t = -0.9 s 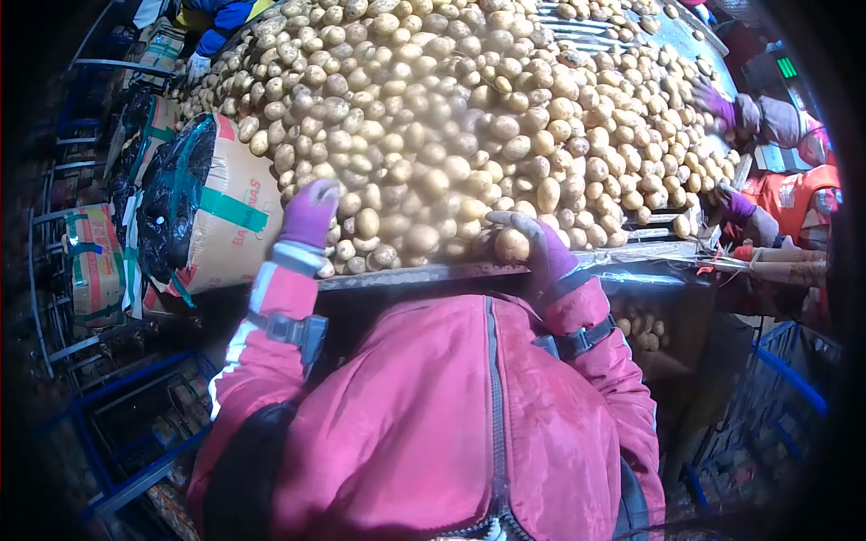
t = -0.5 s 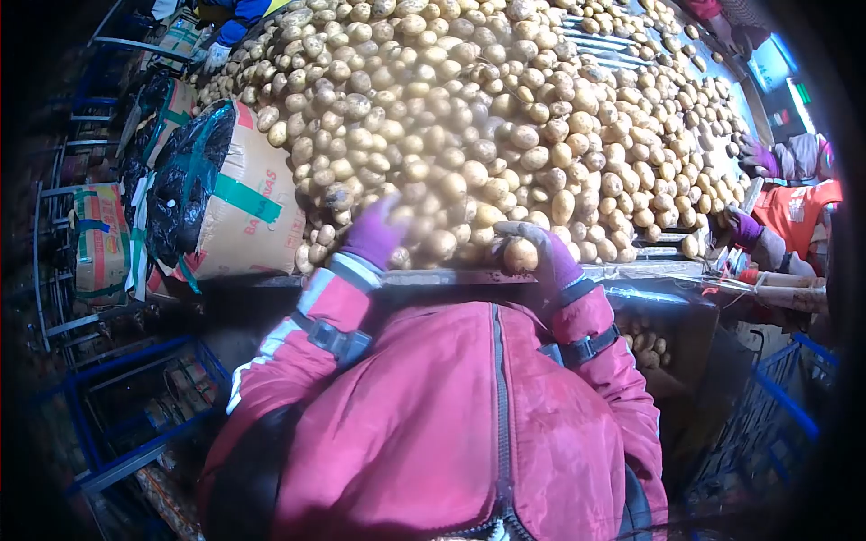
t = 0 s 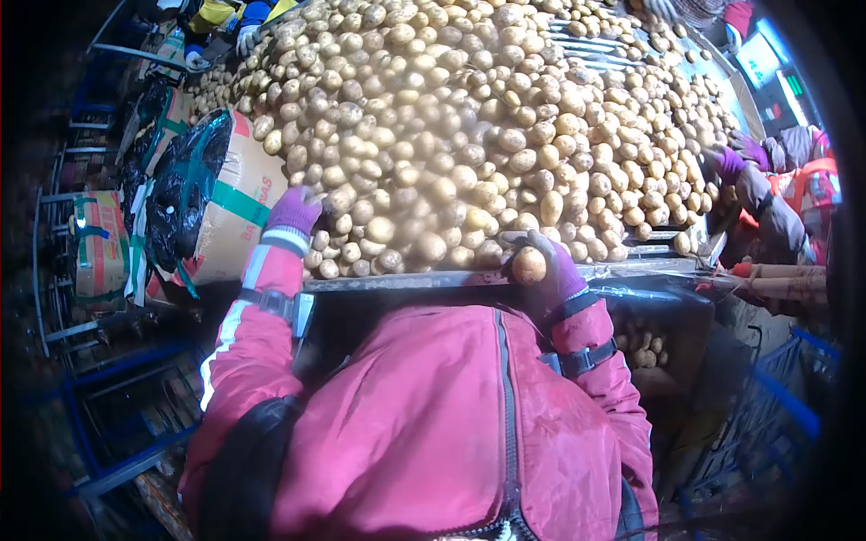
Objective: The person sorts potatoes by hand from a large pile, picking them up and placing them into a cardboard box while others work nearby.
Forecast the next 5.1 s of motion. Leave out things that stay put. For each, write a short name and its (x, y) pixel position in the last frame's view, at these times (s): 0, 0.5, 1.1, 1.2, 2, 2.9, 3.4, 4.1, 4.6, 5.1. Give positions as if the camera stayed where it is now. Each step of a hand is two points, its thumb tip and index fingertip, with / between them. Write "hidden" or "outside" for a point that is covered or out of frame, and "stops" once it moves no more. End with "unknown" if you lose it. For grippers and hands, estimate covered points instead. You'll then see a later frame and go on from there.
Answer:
round tan potato: (528, 265) (524, 267) (509, 269) (532, 279) (566, 330) (614, 496) (572, 484) (634, 475) hidden hidden
blemished potato: (318, 199) (332, 199) (485, 233) (514, 238) (579, 297) (633, 487) hidden hidden hidden hidden
left hand: (317, 200)/(310, 192) (344, 203)/(329, 186) (496, 210)/(492, 225) (511, 216)/(509, 230) (588, 319)/(609, 280) (563, 266)/(598, 247) (546, 268)/(574, 250) (541, 266)/(569, 246) (547, 271)/(566, 244) (349, 201)/(352, 181)
right hand: (518, 253)/(511, 231) (525, 243)/(508, 236) (510, 232)/(493, 219) (534, 243)/(514, 230) (584, 292)/(566, 283) (637, 496)/(637, 479) (595, 480)/(590, 469) (652, 478)/(648, 459) (664, 384)/(664, 370) (502, 249)/(500, 240)

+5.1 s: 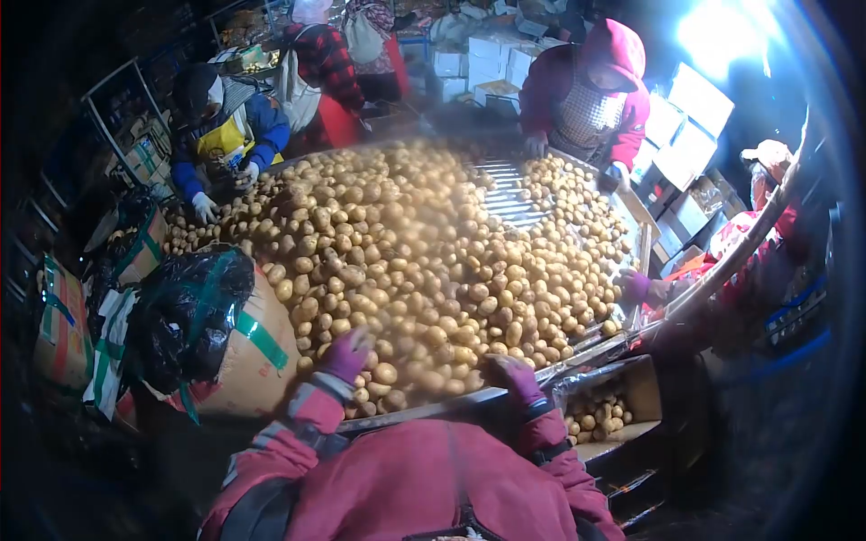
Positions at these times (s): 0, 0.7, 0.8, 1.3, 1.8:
left hand: (372, 343)/(369, 329) (353, 338)/(347, 313) (354, 341)/(350, 317) (342, 385)/(342, 367) (350, 335)/(350, 315)
right hand: (492, 365)/(486, 361) (441, 369)/(436, 366) (434, 367)/(431, 365) (391, 339)/(387, 339) (367, 332)/(362, 328)

